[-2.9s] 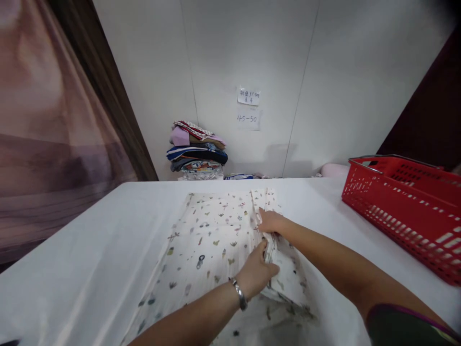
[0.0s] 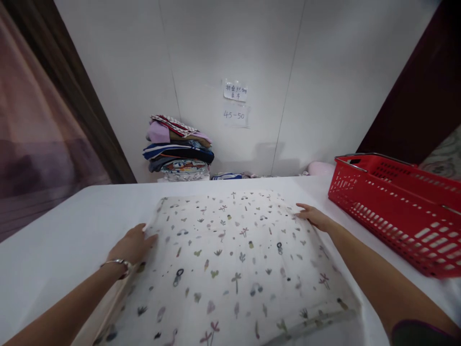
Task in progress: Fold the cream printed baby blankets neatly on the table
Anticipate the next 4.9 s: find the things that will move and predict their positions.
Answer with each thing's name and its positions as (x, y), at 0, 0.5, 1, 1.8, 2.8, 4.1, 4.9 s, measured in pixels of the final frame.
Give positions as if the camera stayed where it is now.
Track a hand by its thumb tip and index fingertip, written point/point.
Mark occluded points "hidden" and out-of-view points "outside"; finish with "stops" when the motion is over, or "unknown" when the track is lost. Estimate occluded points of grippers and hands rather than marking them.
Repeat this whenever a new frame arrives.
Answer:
left hand: (155, 232)/(147, 224) (243, 220)/(232, 213) (236, 215)/(232, 204) (226, 209)/(223, 210) (251, 196)/(250, 195) (173, 207)/(181, 198) (173, 206)/(186, 197)
right hand: (295, 212)/(295, 203) (259, 225)/(252, 222) (270, 197)/(272, 196) (270, 189)/(272, 185) (254, 196)/(251, 194) (277, 183)/(276, 180) (286, 180)/(287, 172)

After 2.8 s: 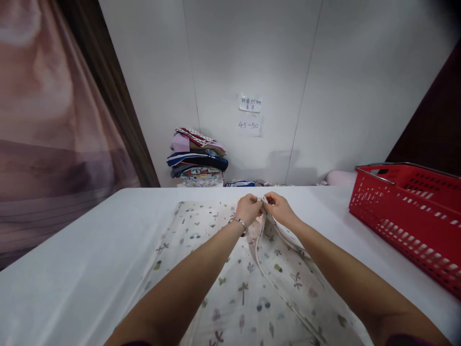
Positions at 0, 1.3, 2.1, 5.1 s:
cream printed baby blanket: (236, 267) (237, 269) (231, 268) (229, 283)
left hand: (262, 204)/(260, 203) (188, 211)/(196, 203) (189, 210)/(200, 202) (179, 197)/(176, 197)
right hand: (264, 205)/(261, 202) (288, 192)/(287, 190) (296, 190)/(297, 182) (295, 196)/(293, 196)

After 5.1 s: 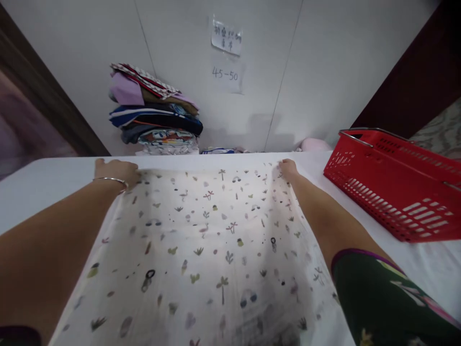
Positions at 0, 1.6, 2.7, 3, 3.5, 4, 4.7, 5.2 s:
cream printed baby blanket: (216, 250) (212, 257) (212, 257) (213, 257) (224, 267) (232, 270) (229, 274) (230, 274)
left hand: (137, 167)/(133, 168) outside/(46, 331) (313, 270)/(311, 258) (312, 261)/(310, 264) (331, 270)/(321, 279) (330, 266)/(323, 284) (326, 264)/(318, 282) (324, 276)/(316, 277)
right hand: (278, 163)/(277, 163) (337, 275)/(335, 246) (337, 270)/(324, 245) (324, 271)/(325, 264) (341, 270)/(337, 272) (345, 275)/(336, 272) (338, 275)/(329, 270) (346, 276)/(339, 273)

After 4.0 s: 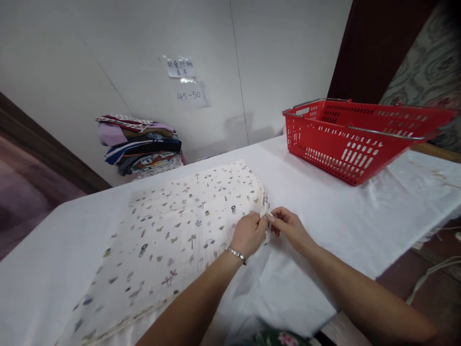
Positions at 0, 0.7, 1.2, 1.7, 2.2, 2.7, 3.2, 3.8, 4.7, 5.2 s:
left hand: (264, 216)/(261, 230) (260, 215)/(255, 229) (260, 223)/(258, 227) (266, 224)/(264, 228) (269, 227)/(266, 228) (266, 225)/(263, 230) (267, 227)/(266, 229) (259, 217)/(261, 223) (269, 225)/(271, 222) (269, 223)/(271, 224)

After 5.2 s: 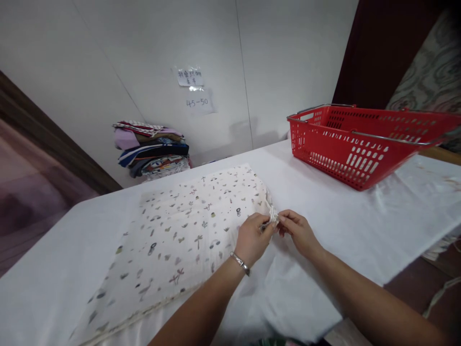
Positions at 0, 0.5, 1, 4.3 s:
cream printed baby blanket: (189, 233) (188, 233) (188, 233) (184, 196)
left hand: (274, 225)/(275, 226) (269, 218)/(269, 225) (273, 224)/(272, 228) (78, 176)/(89, 176)
right hand: (280, 217)/(278, 222) (278, 219)/(278, 222) (280, 219)/(279, 222) (252, 128)/(252, 133)

